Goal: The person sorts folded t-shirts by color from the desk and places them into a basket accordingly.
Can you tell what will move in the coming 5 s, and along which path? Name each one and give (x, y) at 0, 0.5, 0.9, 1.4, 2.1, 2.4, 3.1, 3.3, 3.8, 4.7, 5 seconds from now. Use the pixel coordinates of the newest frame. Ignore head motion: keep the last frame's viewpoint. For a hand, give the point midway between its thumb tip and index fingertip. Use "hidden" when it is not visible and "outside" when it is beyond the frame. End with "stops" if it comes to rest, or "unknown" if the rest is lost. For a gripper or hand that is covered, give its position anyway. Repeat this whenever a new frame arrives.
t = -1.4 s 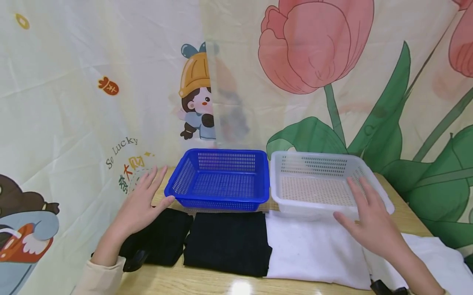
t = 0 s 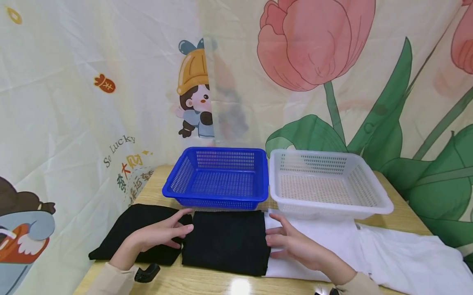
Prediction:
folded black t-shirt: (226, 242) (224, 242) (224, 240) (223, 242) (213, 224) (211, 204) (208, 174) (210, 171) (219, 172) (218, 177) (218, 178)
left hand: (190, 218) (199, 219) (201, 226) (202, 225) (184, 208) (182, 188) (183, 157) (187, 155) (198, 159) (200, 163) (200, 164)
right hand: (267, 227) (257, 227) (246, 229) (241, 231) (238, 212) (234, 193) (229, 164) (230, 161) (238, 162) (236, 167) (235, 168)

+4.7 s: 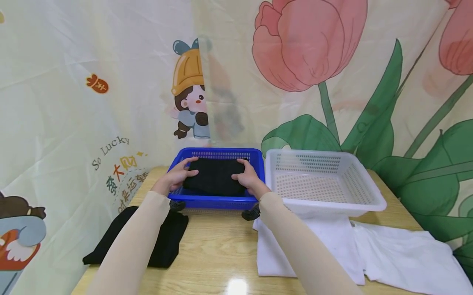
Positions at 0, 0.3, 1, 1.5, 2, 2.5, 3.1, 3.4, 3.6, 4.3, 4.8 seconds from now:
left hand: (195, 164) (196, 165) (197, 172) (197, 174) (198, 174) (195, 171) (147, 178) (128, 194) (124, 203) (124, 218) (132, 218)
right hand: (233, 168) (232, 168) (232, 175) (231, 176) (230, 175) (226, 173) (213, 178) (209, 195) (205, 208) (200, 227) (196, 231)

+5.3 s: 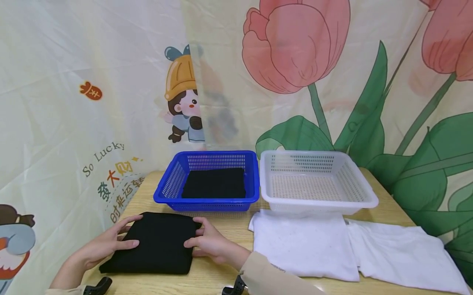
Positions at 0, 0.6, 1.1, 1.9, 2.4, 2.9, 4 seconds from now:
folded black t-shirt: (156, 243) (165, 242) (168, 236) (157, 223) (188, 185) (206, 176) (210, 179)
left hand: (136, 230) (150, 230) (151, 222) (137, 207) (169, 171) (189, 163) (194, 168)
right hand: (186, 233) (184, 233) (187, 225) (183, 211) (208, 174) (223, 165) (224, 168)

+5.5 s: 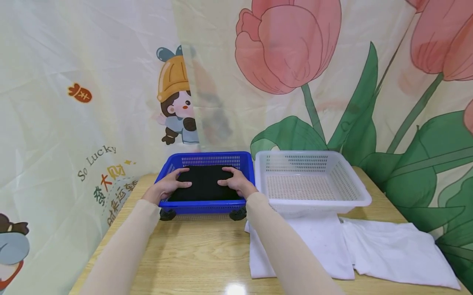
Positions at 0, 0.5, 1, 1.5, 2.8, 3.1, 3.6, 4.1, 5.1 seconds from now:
left hand: (188, 176) (188, 178) (189, 178) (182, 172) (237, 225) (245, 229) (250, 229) (251, 231) (253, 235)
right hand: (218, 175) (218, 174) (218, 169) (221, 170) (312, 221) (319, 225) (329, 224) (332, 226) (330, 232)

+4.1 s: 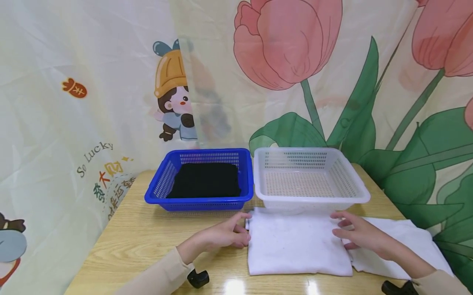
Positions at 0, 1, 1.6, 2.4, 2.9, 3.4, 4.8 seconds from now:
folded white t-shirt: (296, 242) (293, 244) (290, 243) (293, 245) (309, 234) (318, 194) (308, 174)
left hand: (250, 228) (252, 232) (257, 235) (264, 240) (274, 225) (283, 186) (285, 165)
right hand: (331, 224) (328, 230) (315, 233) (315, 234) (334, 216) (346, 180) (325, 163)

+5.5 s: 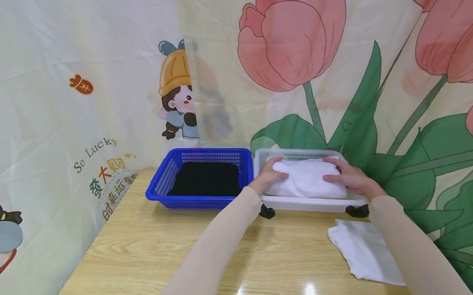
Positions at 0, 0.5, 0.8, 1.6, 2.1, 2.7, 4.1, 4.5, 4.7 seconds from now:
folded white t-shirt: (377, 251) (377, 251) (377, 251) (377, 251) (377, 251) (377, 251) hidden (386, 255) (381, 253)
left hand: (284, 167) (283, 168) (285, 169) (287, 173) (287, 176) (290, 173) (332, 242) (338, 242) (338, 241)
right hand: (322, 168) (318, 171) (318, 173) (318, 175) (320, 177) (343, 174) unknown

